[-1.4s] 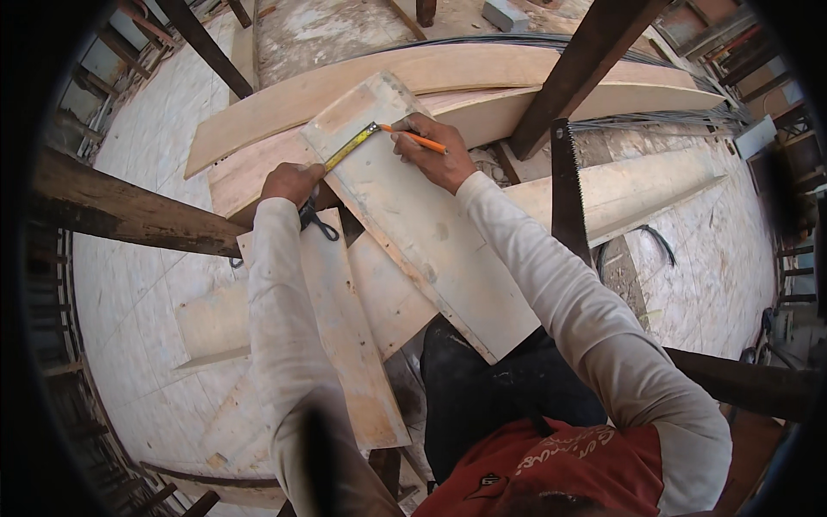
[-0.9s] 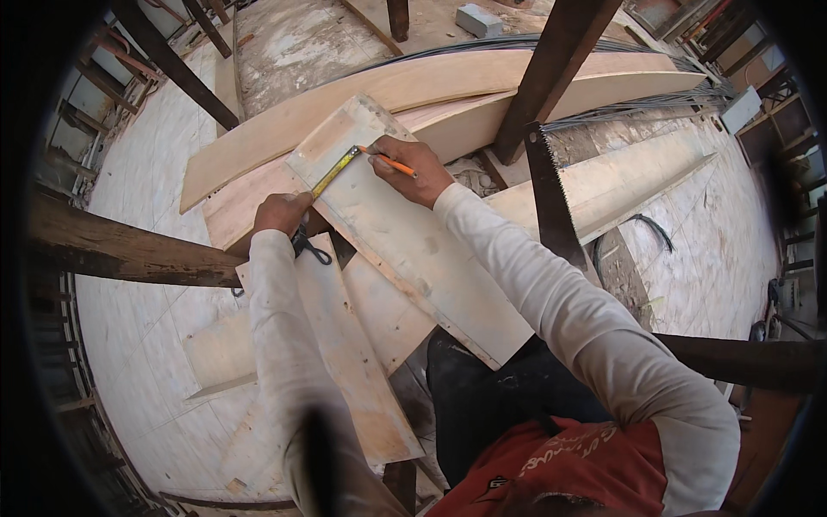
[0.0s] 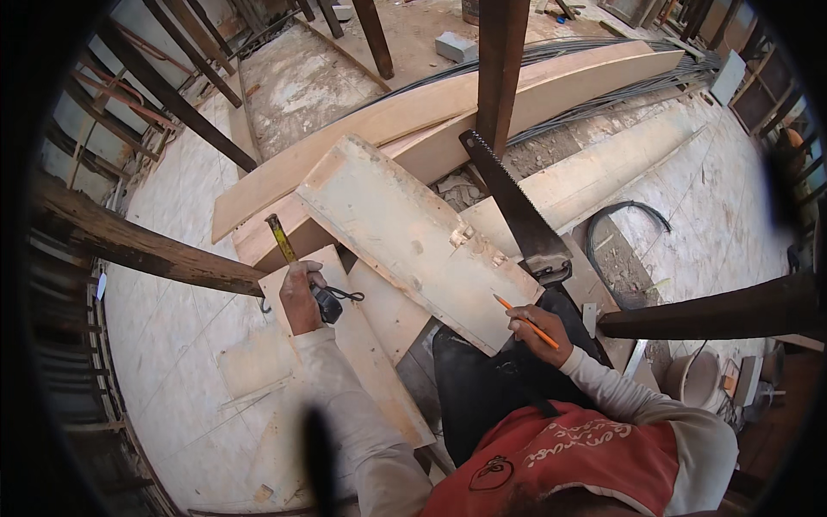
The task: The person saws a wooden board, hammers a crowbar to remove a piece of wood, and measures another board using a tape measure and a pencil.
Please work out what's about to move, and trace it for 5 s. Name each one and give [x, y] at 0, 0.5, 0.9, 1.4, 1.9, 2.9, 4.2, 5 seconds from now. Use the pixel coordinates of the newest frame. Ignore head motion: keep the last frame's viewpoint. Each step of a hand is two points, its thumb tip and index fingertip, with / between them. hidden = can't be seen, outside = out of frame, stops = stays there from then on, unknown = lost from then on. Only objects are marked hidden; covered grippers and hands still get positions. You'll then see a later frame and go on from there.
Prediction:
orange pencil: [527, 323] [555, 356] [552, 357] [546, 358] [552, 353] [538, 340] [561, 300] [562, 300]
narrow rectangular plywood board: [358, 346] [358, 346] [358, 346] [333, 360] [374, 332] [429, 259] [423, 223] [446, 245]
left hand: [302, 263]/[320, 270] [431, 372]/[423, 379] [380, 381]/[358, 381] [347, 397]/[322, 405] [366, 402]/[357, 396] [443, 251]/[412, 239] [464, 227]/[424, 217] [451, 227]/[393, 213]
right hand: [512, 326]/[506, 314] [544, 360]/[541, 354] [542, 360]/[539, 354] [535, 361]/[533, 358] [539, 361]/[533, 356] [520, 367]/[519, 328] [547, 324]/[542, 291] [549, 322]/[544, 291]

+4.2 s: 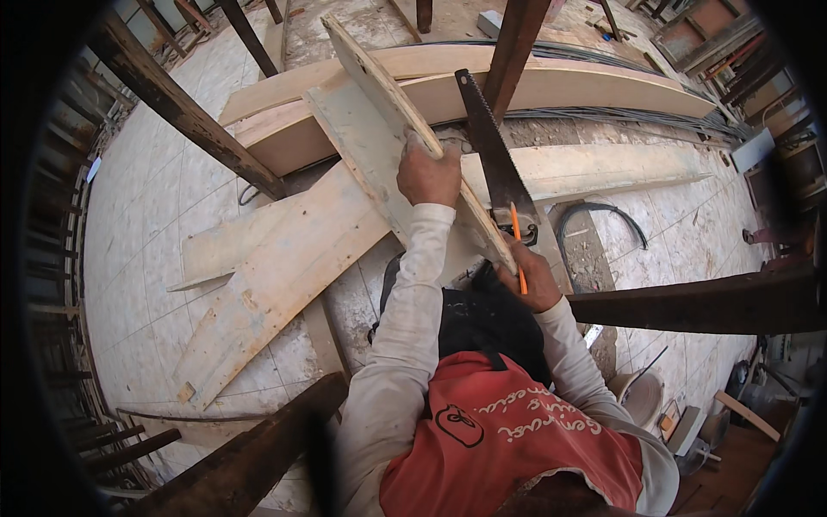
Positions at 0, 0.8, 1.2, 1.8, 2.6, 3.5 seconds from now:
narrow rectangular plywood board: [411, 133] [425, 158] [436, 161] [443, 170] [444, 173] [426, 149]
left hand: [445, 147]/[414, 131] [433, 139]/[388, 124] [451, 143]/[396, 113] [453, 145]/[396, 115] [456, 152]/[399, 120] [445, 115]/[387, 98]

